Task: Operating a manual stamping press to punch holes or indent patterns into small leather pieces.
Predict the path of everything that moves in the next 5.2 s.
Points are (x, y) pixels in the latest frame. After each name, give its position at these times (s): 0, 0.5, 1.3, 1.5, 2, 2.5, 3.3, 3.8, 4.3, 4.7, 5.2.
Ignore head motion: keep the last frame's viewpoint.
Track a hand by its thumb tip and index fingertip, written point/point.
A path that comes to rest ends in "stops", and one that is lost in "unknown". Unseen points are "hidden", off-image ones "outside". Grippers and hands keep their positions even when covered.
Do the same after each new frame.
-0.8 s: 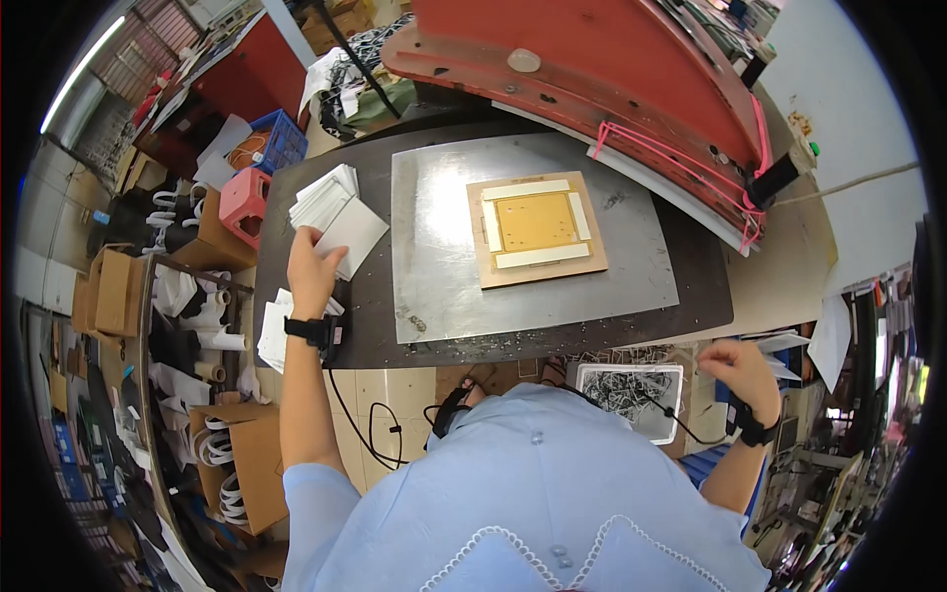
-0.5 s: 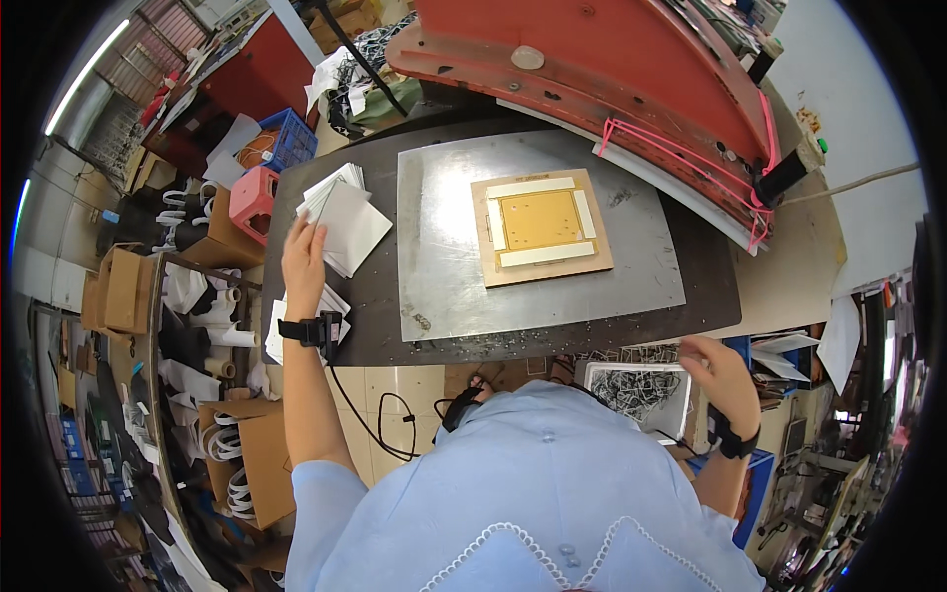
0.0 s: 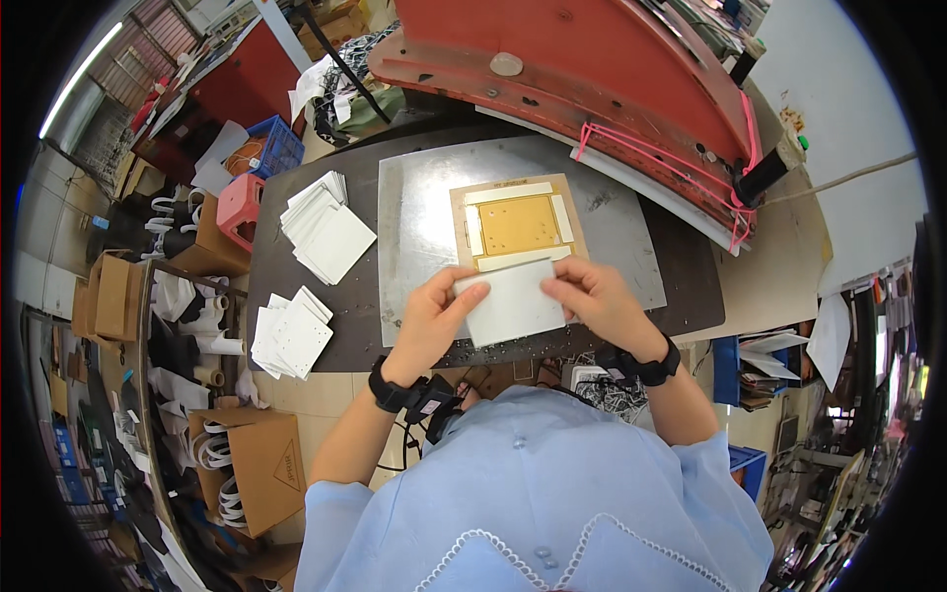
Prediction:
white rectangular leather piece: (512, 302) (520, 223) stops
red swing arm of the stamping press: (577, 80) (577, 80) (577, 80) (577, 80) (577, 80) (577, 80) (579, 56) (620, 125) (496, 155) (491, 160) (502, 170)
left hand: (480, 293)/(480, 280) (480, 252)/(477, 228) (484, 253)/(484, 218) (483, 252)/(482, 220) (487, 254)/(483, 219) (463, 250)/(464, 216) (513, 308)/(528, 287) (657, 404)/(659, 223) (262, 298)/(316, 225) (266, 304)/(315, 219) (315, 341)/(360, 233)
right hand: (545, 285)/(542, 284) (548, 205)/(553, 210) (557, 225)/(553, 213) (554, 228)/(551, 223) (548, 240)/(546, 217) (573, 227)/(587, 185) (721, 174)/(759, 157) (762, 255)/(794, 204) (760, 162)/(739, 144) (722, 176)/(701, 173) (715, 193)/(692, 200)

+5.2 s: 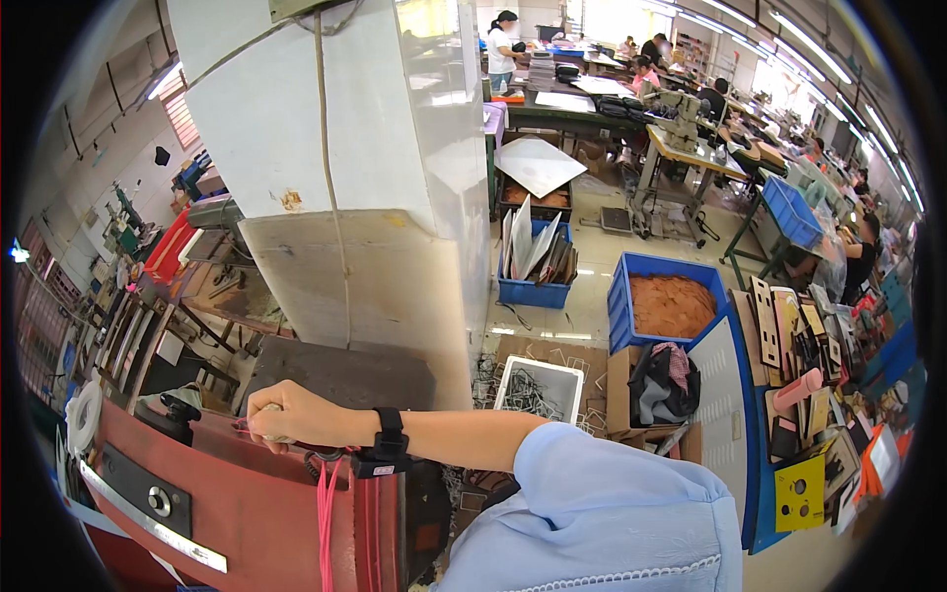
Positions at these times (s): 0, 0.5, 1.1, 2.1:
red swing arm of the stamping press: (247, 514) (239, 463) (210, 394) (190, 416)
left hand: outside outside/(229, 587) (325, 572)/(296, 558) outside
right hand: (255, 425)/(262, 440) (247, 312)/(255, 286) (258, 423)/(238, 365) (311, 498)/(310, 486)

